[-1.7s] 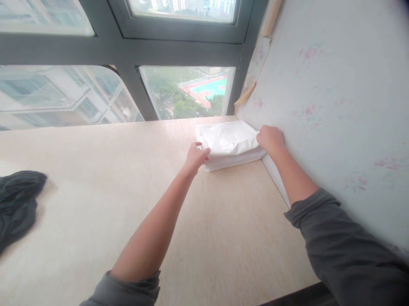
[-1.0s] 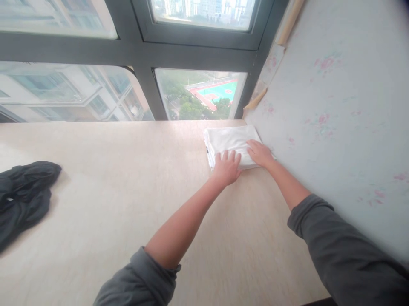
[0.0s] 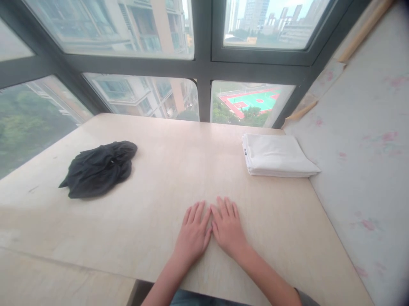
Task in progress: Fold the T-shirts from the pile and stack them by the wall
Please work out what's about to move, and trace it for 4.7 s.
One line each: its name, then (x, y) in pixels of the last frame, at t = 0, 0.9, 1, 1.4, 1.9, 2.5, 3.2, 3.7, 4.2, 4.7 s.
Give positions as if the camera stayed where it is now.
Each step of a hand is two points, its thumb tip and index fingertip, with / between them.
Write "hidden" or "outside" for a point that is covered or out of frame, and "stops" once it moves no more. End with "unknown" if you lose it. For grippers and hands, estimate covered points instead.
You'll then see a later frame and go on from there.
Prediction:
black sleeveless T-shirt: (99, 169) (148, 188) (153, 190) (173, 197) (206, 210) (207, 222) (216, 218) (215, 227) stops
right hand: (210, 223)/(210, 207) (214, 222)/(210, 207) (214, 222)/(210, 207) (228, 213)/(226, 199) (249, 213)/(246, 203) (258, 193)/(256, 192) (263, 199)/(259, 202) (270, 202)/(264, 201) (266, 209)/(254, 201) (262, 226)/(252, 212)

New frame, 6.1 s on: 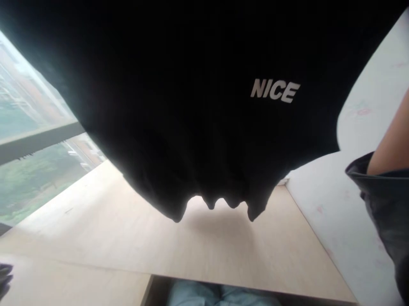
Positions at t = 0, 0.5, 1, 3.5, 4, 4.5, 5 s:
black sleeveless T-shirt: hidden (203, 192) (204, 203) (201, 205) stops

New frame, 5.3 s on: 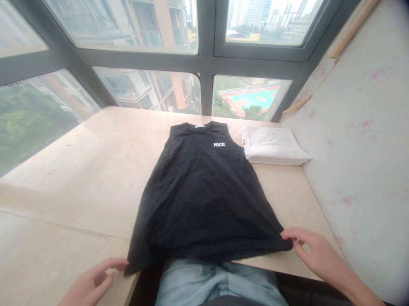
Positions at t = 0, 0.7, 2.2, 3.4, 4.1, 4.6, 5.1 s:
black sleeveless T-shirt: (202, 187) (201, 194) (201, 193) (202, 181) (199, 177) (192, 177) (184, 176)
left hand: (116, 267)/(123, 264) (163, 154)/(167, 151) (157, 153)/(153, 156) (179, 126)/(178, 126) (198, 146)/(194, 139) (181, 153)/(178, 145) (227, 199)/(225, 193)
right hand: (294, 237)/(284, 237) (228, 180)/(222, 172) (226, 164)/(224, 166) (219, 124)/(219, 123) (207, 141)/(208, 135) (200, 151)/(203, 143) (233, 142)/(230, 137)

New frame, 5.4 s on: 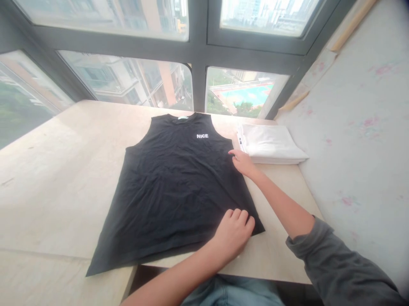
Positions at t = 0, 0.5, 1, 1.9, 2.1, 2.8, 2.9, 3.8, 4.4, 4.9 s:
left hand: (250, 231)/(248, 225) (256, 228)/(253, 232) (261, 226)/(260, 227) (251, 235)/(257, 225) (189, 234)/(195, 225) (123, 262)/(131, 250) (128, 259)/(137, 247) (158, 248)/(163, 243) (146, 270)/(160, 259) (153, 272)/(164, 265)
right hand: (234, 157)/(227, 153) (229, 141)/(226, 139) (227, 144)/(231, 143) (225, 143)/(223, 138) (237, 183)/(230, 179) (252, 227)/(242, 223) (248, 229)/(237, 226) (230, 233)/(221, 231) (238, 241)/(228, 242) (238, 246)/(228, 246)

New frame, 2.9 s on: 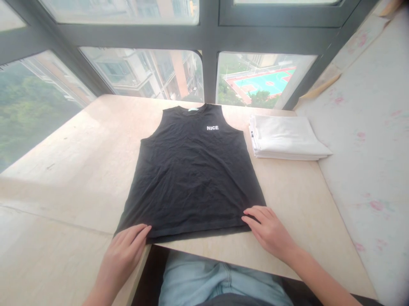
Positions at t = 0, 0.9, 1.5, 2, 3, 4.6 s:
left hand: (143, 237)/(150, 229) (168, 232)/(173, 228) (158, 249)/(169, 241) (164, 251)/(173, 247) (139, 248)/(145, 239) (103, 252)/(103, 247)
right hand: (254, 223)/(243, 219) (236, 225)/(227, 223) (243, 234)/(232, 234) (243, 239)/(233, 238) (278, 234)/(266, 228) (279, 229)/(279, 225)

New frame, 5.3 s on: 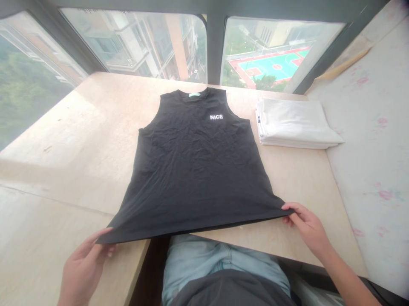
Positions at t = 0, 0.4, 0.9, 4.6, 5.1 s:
black sleeveless T-shirt: (196, 160) (196, 160) (196, 162) (201, 155) (200, 167)
left hand: (112, 237)/(111, 233) (109, 236)/(113, 235) (121, 242)/(119, 243) unknown
right hand: (288, 211)/(283, 209) (287, 207)/(283, 210) (282, 212)/(280, 214) (283, 203)/(287, 212) (282, 225)/(290, 235)

